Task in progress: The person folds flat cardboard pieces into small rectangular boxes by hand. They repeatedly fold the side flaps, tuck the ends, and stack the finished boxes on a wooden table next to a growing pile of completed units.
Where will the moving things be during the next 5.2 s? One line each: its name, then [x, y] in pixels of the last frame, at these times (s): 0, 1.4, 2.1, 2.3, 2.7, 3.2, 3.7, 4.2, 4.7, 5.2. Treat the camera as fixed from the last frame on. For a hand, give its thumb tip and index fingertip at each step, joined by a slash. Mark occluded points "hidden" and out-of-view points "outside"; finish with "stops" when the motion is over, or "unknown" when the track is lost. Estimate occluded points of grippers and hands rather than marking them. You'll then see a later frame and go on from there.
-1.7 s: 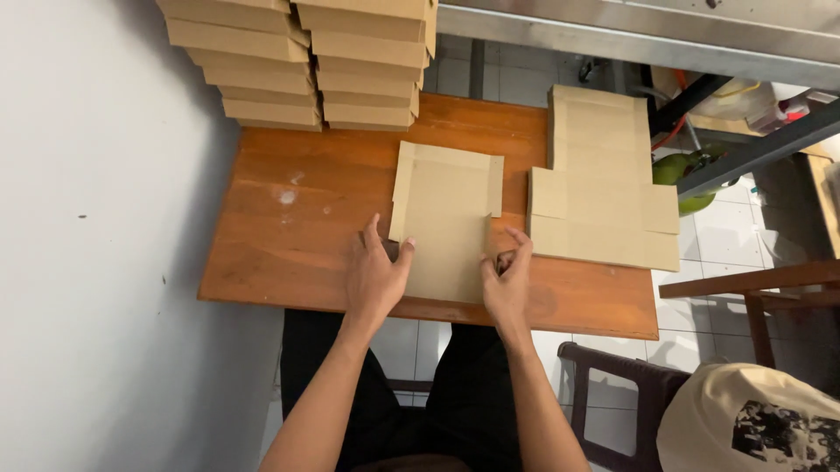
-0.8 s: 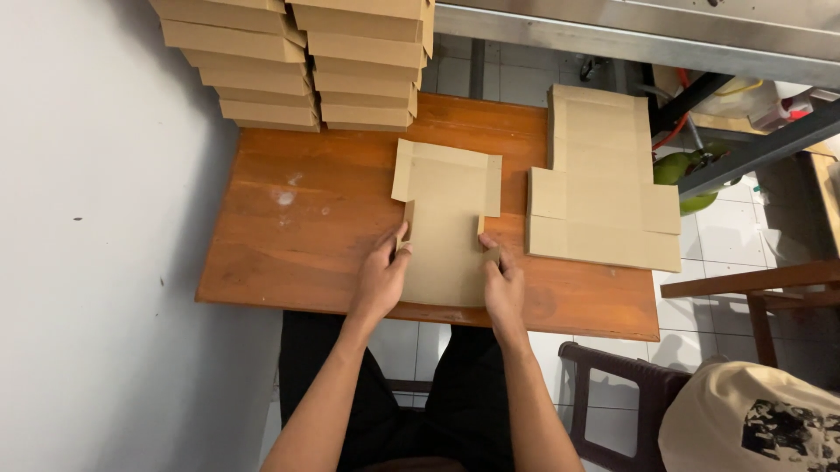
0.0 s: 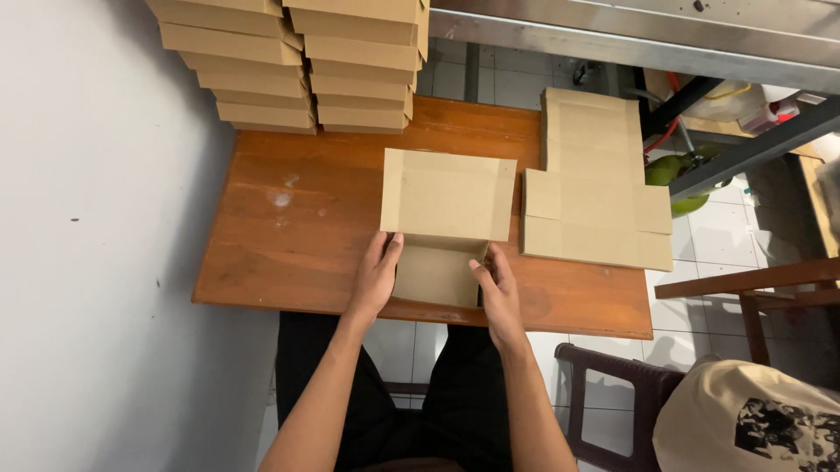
brown cardboard folding box: [442, 236] [434, 274] [442, 258] [446, 258] [448, 253] [449, 245] [442, 249] [426, 255] [426, 249] [423, 244]
left hand: [400, 236]/[397, 229] [408, 291]/[396, 230] [403, 264]/[384, 236] [400, 260]/[392, 237] [464, 310]/[430, 240] [454, 307]/[437, 232] [418, 270]/[430, 244] [392, 286]/[392, 252] [394, 281]/[408, 239] [405, 277]/[408, 233]
right hand: [475, 266]/[482, 243] [478, 276]/[490, 251] [476, 277]/[499, 256] [474, 278]/[498, 257] [474, 282]/[498, 259] [452, 300]/[489, 255] [449, 304]/[467, 256] [458, 302]/[449, 253] [459, 296]/[455, 245] [452, 297]/[449, 246]

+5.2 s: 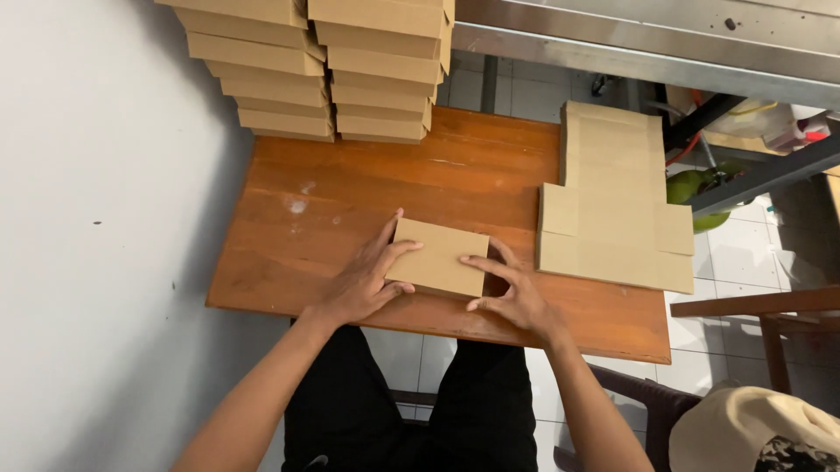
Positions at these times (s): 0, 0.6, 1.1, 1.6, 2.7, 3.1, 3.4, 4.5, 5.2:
brown cardboard folding box: [437, 258] [442, 236] stops
left hand: [418, 292]/[422, 247] [419, 267]/[424, 221] [406, 267]/[419, 230] [408, 268]/[421, 234] stops
right hand: [465, 314]/[463, 261] [469, 283]/[465, 235] [475, 284]/[468, 226] [471, 277]/[467, 241] stops

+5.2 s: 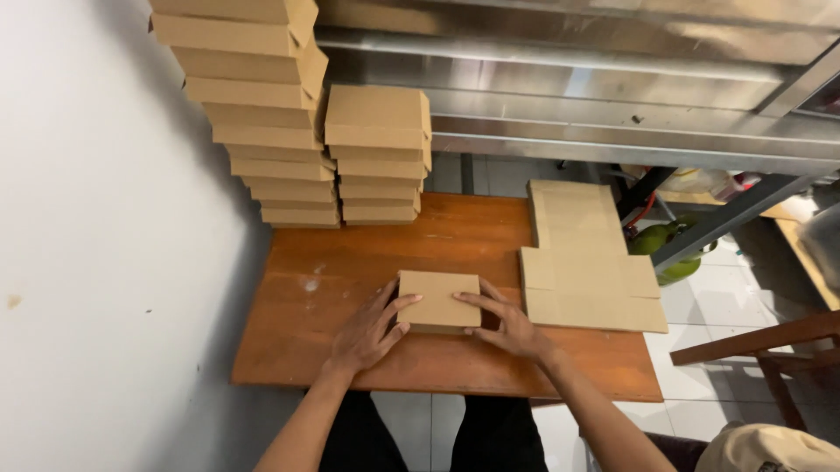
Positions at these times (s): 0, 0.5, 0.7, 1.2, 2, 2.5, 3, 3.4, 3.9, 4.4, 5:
brown cardboard folding box: [438, 300] [461, 200] [440, 97] [372, 77] [372, 87] stops
left hand: [410, 324]/[419, 298] [377, 294]/[389, 282] [379, 295]/[392, 291] [378, 291]/[390, 293] [381, 292]/[389, 292] [387, 301]/[389, 298] [382, 303]/[387, 302] stops
right hand: [469, 335]/[456, 299] [495, 248]/[492, 201] [470, 154]/[481, 96] [408, 105]/[399, 60] [497, 324]/[497, 315] [535, 332]/[545, 303] [547, 332]/[543, 310] [547, 331]/[546, 311] stops

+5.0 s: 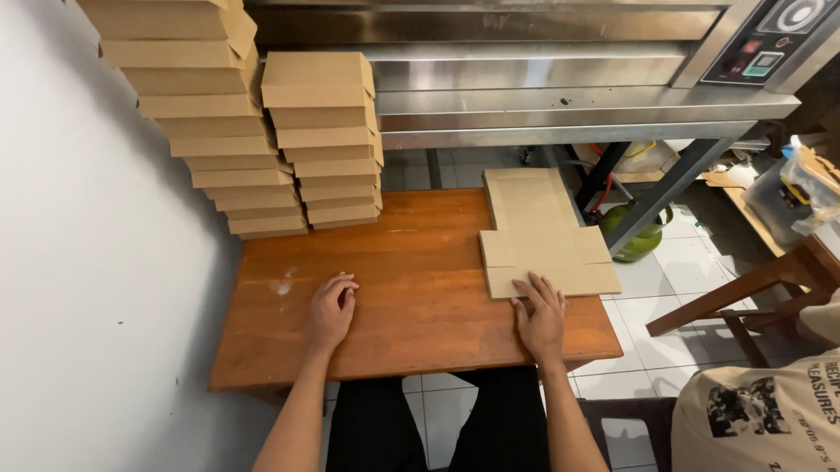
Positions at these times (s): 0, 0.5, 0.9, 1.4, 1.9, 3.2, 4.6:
brown cardboard folding box: [541, 232] [541, 232] [541, 232] [539, 231] [540, 228] [403, 296] [406, 287]
left hand: [350, 291]/[358, 289] [349, 292]/[357, 290] [349, 292]/[356, 291] [350, 293]/[357, 291] [351, 291]/[358, 290] [341, 282]/[349, 275] [372, 342]/[374, 313]
right hand: [513, 300]/[513, 282] [517, 299]/[513, 282] [528, 301]/[515, 282] [524, 294]/[516, 282] [538, 278]/[536, 273] [384, 367]/[369, 356] [471, 348]/[466, 316]

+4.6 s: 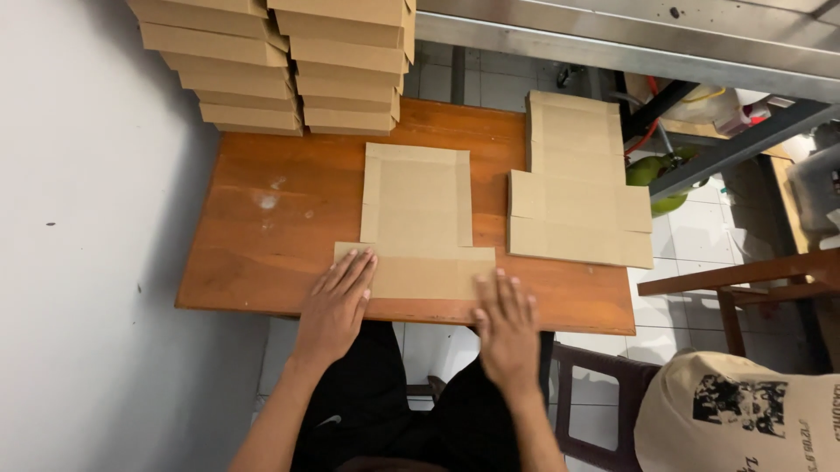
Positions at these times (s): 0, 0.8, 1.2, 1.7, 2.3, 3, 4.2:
brown cardboard folding box: [416, 229] [416, 250] [413, 245] [411, 242] [410, 248] [413, 262] [422, 229]
left hand: [369, 291]/[374, 257] [341, 339]/[338, 333] [348, 328]/[337, 317] [387, 339]/[396, 305] [402, 362]/[375, 342] [364, 337]/[358, 321] [399, 258]/[379, 233]
right hand: [479, 312]/[480, 276] [520, 344]/[513, 337] [479, 332]/[488, 324] [426, 336]/[420, 310] [412, 354]/[443, 331] [476, 346]/[482, 321] [461, 275]/[481, 243]

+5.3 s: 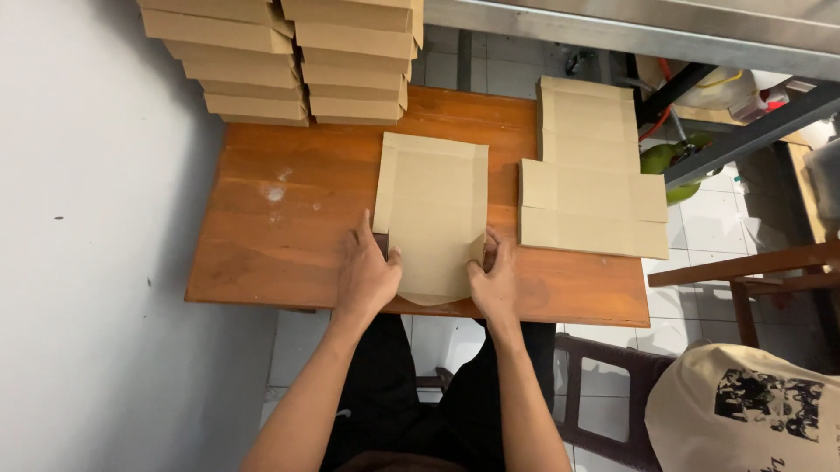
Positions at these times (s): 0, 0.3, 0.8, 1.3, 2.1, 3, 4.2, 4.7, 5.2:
brown cardboard folding box: [432, 220] [432, 217] [431, 218] [438, 223] [436, 230] [434, 268] [439, 238] [436, 232] [426, 246]
left hand: [394, 250]/[365, 217] [392, 252]/[370, 224] [392, 254]/[392, 223] [405, 247]/[380, 220] [392, 234]/[387, 232] [356, 242]/[396, 213] [429, 260]/[404, 209] [444, 276]/[407, 212] [373, 277]/[382, 242]
right hand: [471, 266]/[485, 232] [474, 272]/[503, 225] [476, 264]/[479, 235] [469, 252]/[478, 229] [485, 237]/[492, 215] [519, 253]/[487, 241] [461, 268]/[489, 248] [450, 282]/[470, 242] [459, 289]/[455, 233]

